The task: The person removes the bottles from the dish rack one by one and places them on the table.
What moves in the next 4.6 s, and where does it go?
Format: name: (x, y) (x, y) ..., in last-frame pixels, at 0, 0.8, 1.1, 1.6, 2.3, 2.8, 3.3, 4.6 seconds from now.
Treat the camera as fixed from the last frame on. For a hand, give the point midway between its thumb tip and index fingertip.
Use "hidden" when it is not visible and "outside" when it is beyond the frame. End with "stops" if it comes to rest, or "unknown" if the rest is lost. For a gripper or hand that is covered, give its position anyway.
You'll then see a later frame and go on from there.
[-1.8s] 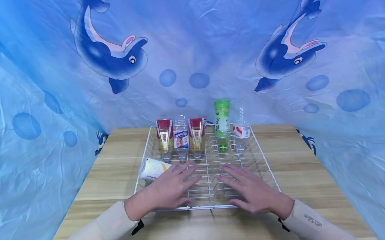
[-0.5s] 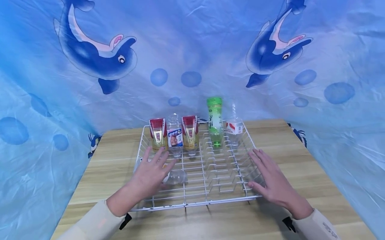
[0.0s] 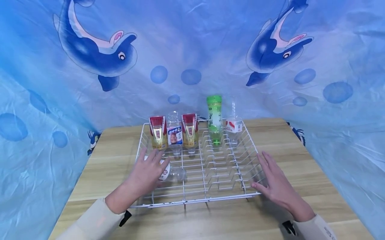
clear bottle with wide white and red label: (161, 171) (163, 170) (167, 166) (178, 170) (188, 173) (193, 175) (198, 176) (210, 176)
left hand: (162, 174) (161, 172) (165, 169) (179, 171) (188, 174) (191, 173) (196, 174) (171, 177)

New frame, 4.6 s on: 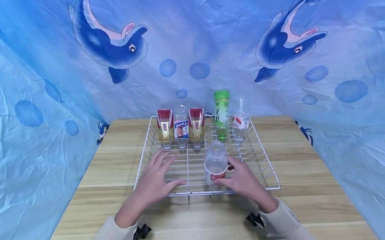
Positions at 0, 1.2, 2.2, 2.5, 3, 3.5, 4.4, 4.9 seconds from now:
clear bottle with wide white and red label: (216, 168) (245, 152) (285, 140) (288, 142) (278, 147) (278, 149) (278, 150) (276, 153)
left hand: (177, 170) (145, 170) stops
right hand: (211, 171) (242, 159) (282, 144) (284, 147) (275, 154) (275, 154) (277, 154) (294, 144)

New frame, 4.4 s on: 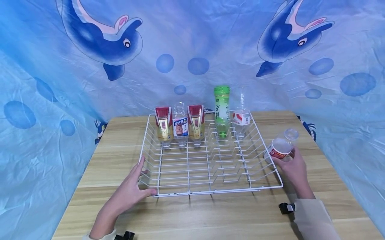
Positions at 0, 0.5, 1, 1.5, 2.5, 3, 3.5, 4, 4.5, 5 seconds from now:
right hand: (279, 152) (297, 142) (287, 133) (269, 129) (247, 125) (242, 123) (241, 120) (241, 117) stops

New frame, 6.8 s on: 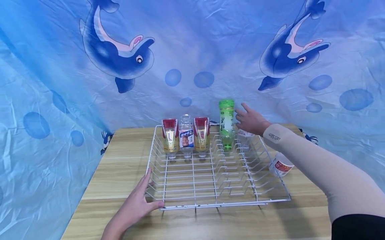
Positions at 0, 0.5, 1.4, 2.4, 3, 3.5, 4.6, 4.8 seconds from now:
clear water bottle with narrow red and white label: (246, 129) (249, 127) (252, 126) (246, 134) (244, 139) (243, 143) (242, 142) (240, 144)
left hand: (153, 184) (153, 184) (152, 184) (152, 183) (154, 183) (160, 181) (190, 153) (195, 153)
right hand: (244, 125) (247, 122) (250, 122) (243, 128) (242, 137) (239, 142) (234, 142) (233, 143)

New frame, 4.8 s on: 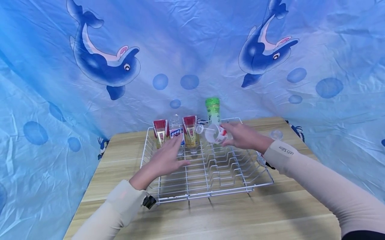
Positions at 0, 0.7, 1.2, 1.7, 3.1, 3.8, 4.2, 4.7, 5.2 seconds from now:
clear water bottle with narrow red and white label: (222, 136) (217, 131) (217, 130) (215, 131) (207, 136) (198, 134) (195, 134) (191, 135) (184, 134)
left hand: (183, 148) (192, 143) (198, 141) (206, 138) (203, 143) (194, 142) (190, 142) (187, 141) (180, 139)
right hand: (218, 137) (215, 133) (214, 131) (211, 130) (215, 140) (239, 161) (245, 164) (251, 166) (251, 166)

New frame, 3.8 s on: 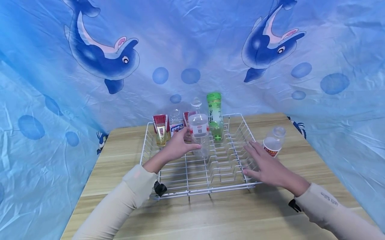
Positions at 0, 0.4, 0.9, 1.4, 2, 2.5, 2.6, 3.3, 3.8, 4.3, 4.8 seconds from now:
clear water bottle with narrow red and white label: (200, 131) (196, 131) (192, 131) (185, 130) (174, 128) (164, 129) (163, 130) (151, 129) (140, 126) (130, 124) (124, 125)
left hand: (195, 139) (191, 139) (188, 138) (181, 136) (170, 135) (160, 135) (158, 135) (147, 134) (136, 132) (127, 131) (120, 131)
right hand: (241, 159) (247, 162) (253, 164) (253, 164) (254, 162) stops

